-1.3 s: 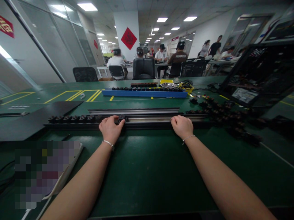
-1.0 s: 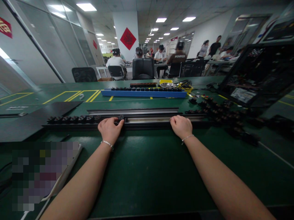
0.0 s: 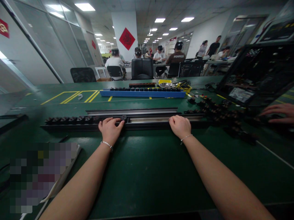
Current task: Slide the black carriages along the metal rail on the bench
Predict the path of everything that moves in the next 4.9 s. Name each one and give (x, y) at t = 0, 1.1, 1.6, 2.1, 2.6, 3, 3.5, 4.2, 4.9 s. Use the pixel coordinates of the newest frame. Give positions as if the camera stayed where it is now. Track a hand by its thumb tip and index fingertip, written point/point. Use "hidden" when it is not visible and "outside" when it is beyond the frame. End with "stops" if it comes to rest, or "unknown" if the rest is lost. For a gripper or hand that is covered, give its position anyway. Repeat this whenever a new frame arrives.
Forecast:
black carriage block: (124, 118) (129, 118) (131, 119) (133, 119) (134, 119) (135, 119) (135, 119) (137, 119) (138, 118)
left hand: (122, 121)/(121, 120) (127, 123)/(125, 120) (129, 124)/(127, 121) (130, 126)/(130, 122) (130, 126)/(130, 122) (131, 127)/(131, 122) (131, 128)/(132, 122) stops
right hand: (172, 119)/(170, 123) (172, 119)/(170, 123) (172, 119)/(170, 123) (172, 119)/(170, 122) (172, 119)/(170, 122) (172, 119)/(170, 122) (170, 119)/(169, 121) (141, 120)/(143, 117) (136, 120)/(139, 117)

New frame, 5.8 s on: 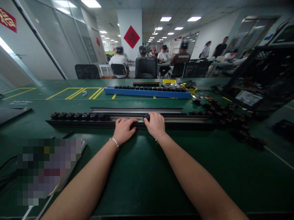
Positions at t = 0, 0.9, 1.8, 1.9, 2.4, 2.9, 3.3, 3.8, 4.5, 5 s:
black carriage block: (147, 117) (151, 117) (153, 117) (152, 117) (154, 117) (155, 117) (158, 117) (162, 118) (167, 118) (169, 118)
right hand: (145, 118)/(147, 116) (149, 118)/(151, 116) (151, 119)/(153, 117) (151, 119)/(154, 117) (152, 119)/(154, 117) (153, 118)/(155, 117) (156, 118)/(158, 117) (160, 119)/(162, 117) (164, 119)/(166, 118) (166, 119)/(168, 118)

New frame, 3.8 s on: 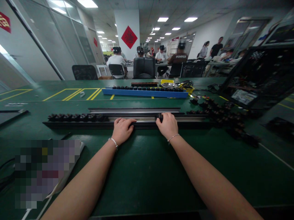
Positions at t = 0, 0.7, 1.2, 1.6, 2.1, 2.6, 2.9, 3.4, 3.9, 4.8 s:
black carriage block: (161, 117) (165, 118) (167, 118) (168, 118) (169, 118) (170, 118) (173, 118) (174, 117) (177, 117) (182, 118)
right hand: (159, 119)/(160, 116) (162, 118)/(164, 118) (165, 118)/(166, 118) (166, 118)/(168, 117) (167, 118)/(169, 117) (168, 118)/(170, 117) (171, 118)/(173, 117) (170, 118)/(174, 117) (174, 117)/(177, 117) (178, 118)/(182, 117)

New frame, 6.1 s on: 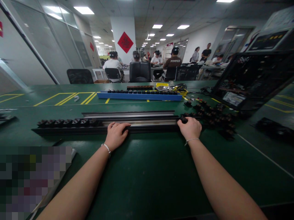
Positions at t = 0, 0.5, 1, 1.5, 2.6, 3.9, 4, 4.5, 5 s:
black carriage block: (185, 121) (187, 120) (191, 121) (194, 120) (200, 120) (210, 121) (211, 121) (221, 125) (217, 126)
right hand: (180, 120)/(183, 120) (183, 120)/(186, 120) (186, 120)/(190, 120) (189, 120)/(193, 120) (196, 121)/(199, 119) (204, 120)/(208, 119) (205, 121)/(209, 119) (215, 127)/(220, 127) (211, 127)/(216, 126)

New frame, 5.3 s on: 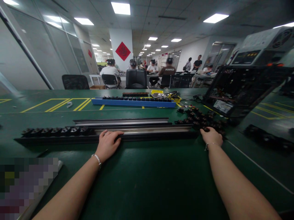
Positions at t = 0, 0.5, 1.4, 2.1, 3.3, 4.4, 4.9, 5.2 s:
black carriage block: (90, 131) (90, 131) (85, 131) (89, 131) (94, 131) (99, 131) (103, 131) (105, 131)
left hand: (120, 138)/(123, 134) (113, 132)/(114, 130) (89, 130)/(84, 129) (93, 131)/(88, 129) (98, 130)/(91, 130) (103, 131)/(97, 132) (105, 131)/(101, 132) (106, 131)/(102, 132)

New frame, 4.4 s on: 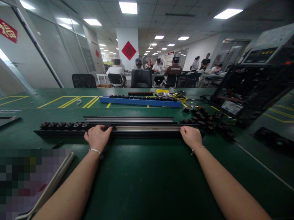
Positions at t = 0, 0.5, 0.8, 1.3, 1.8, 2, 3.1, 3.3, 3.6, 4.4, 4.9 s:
black carriage block: (107, 127) (110, 127) (112, 127) (114, 127) (117, 127) (118, 127) (121, 127) (121, 126) (122, 126) (125, 127) (126, 127)
left hand: (110, 127)/(105, 128) (112, 127)/(108, 128) (113, 127)/(109, 128) (115, 128)/(111, 128) (117, 128)/(114, 128) (117, 128)/(114, 128) (119, 129)/(117, 129) (119, 130)/(117, 129) (119, 129)/(118, 129) (120, 130)/(120, 129) (121, 131)/(121, 129)

